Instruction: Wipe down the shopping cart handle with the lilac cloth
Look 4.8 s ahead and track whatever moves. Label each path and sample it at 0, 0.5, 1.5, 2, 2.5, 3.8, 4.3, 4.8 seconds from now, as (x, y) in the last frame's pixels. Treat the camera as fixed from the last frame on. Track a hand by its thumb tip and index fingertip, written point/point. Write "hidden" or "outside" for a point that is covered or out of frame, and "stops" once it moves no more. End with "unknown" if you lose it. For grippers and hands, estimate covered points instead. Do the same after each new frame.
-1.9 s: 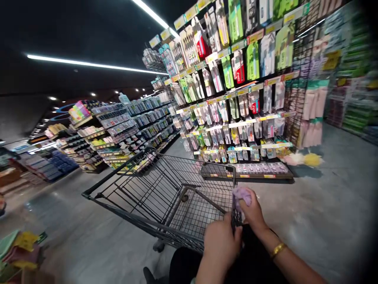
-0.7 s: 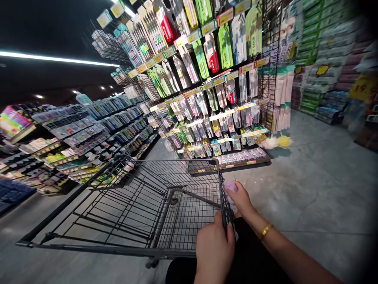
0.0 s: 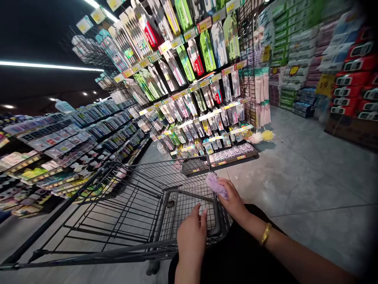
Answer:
dark wire shopping cart: (149, 211) (144, 212) (142, 216) (144, 214) (141, 210) (153, 202) (153, 209) (153, 210)
lilac cloth: (216, 185) (224, 200) (223, 202) (220, 200) (221, 202) (230, 179) (226, 178) (226, 177)
left hand: (204, 210)/(201, 207) (205, 212)/(204, 223) (202, 201)/(202, 211) (190, 206)/(191, 205) (166, 226)/(163, 228) (178, 196)/(175, 194) (147, 220)/(145, 226) (153, 224)/(149, 249)
right hand: (221, 195)/(218, 186) (225, 210)/(224, 200) (225, 215)/(222, 201) (223, 208)/(221, 196) (223, 207)/(222, 196) (233, 177)/(237, 170) (228, 178)/(232, 170) (226, 175)/(225, 167)

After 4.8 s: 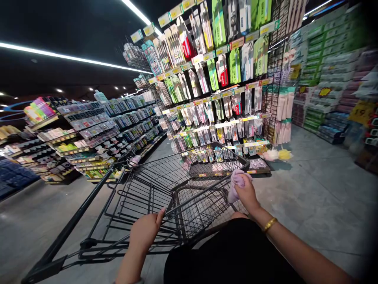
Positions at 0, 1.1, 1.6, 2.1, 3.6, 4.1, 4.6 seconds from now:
lilac cloth: (236, 184) hidden (229, 178) (219, 187) (220, 156) (226, 175) hidden
left hand: (164, 209)/(157, 230) (172, 204)/(164, 228) (172, 203)/(165, 224) (160, 207)/(156, 221) (204, 193)/(201, 206) stops

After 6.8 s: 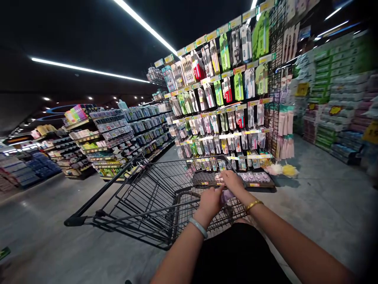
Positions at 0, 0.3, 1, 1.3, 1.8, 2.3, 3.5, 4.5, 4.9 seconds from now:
lilac cloth: (227, 196) (221, 199) (220, 190) (204, 198) (201, 196) (205, 197) (173, 199) (182, 200) (184, 198)
left hand: (225, 203)/(224, 185) (214, 195)/(216, 191) (223, 199)/(222, 187) (205, 196)/(203, 196) (200, 200)/(202, 191) (204, 200)/(204, 197) (181, 202)/(179, 199) (183, 205)/(182, 201) (184, 208)/(184, 202)

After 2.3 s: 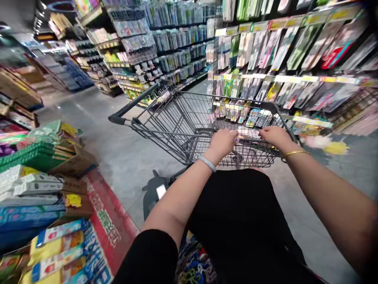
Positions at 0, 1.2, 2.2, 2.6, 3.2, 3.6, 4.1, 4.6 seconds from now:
dark wire shopping cart: hidden (201, 125) (202, 125) (203, 126) (203, 125) (224, 127) (260, 128) (273, 129)
lilac cloth: (237, 138) (201, 130) (210, 133) (212, 133) (193, 136) (213, 133) (242, 131) (239, 128)
left hand: (235, 140)/(234, 138) (208, 135)/(207, 132) (210, 138)/(210, 135) (211, 142)/(211, 136) (195, 137)/(194, 133) (214, 134)/(212, 130) (243, 134)/(239, 128) (240, 135)/(240, 129)

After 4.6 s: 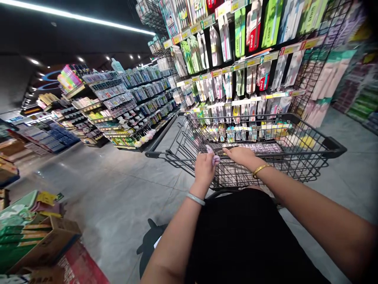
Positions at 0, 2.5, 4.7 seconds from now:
dark wire shopping cart: (242, 148) (227, 146) hidden
lilac cloth: (213, 156) (214, 186) (206, 171)
left hand: (216, 162)/(214, 157) (210, 179)/(210, 179) unknown
right hand: (222, 149)/(230, 157) (205, 149)/(214, 157) (210, 173)/(203, 172)

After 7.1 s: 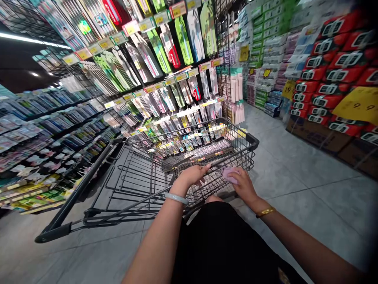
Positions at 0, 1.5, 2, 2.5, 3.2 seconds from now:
lilac cloth: (230, 174) (236, 169) (234, 175) (232, 180) (236, 161)
right hand: (235, 180)/(227, 176) (236, 172)/(235, 168) unknown

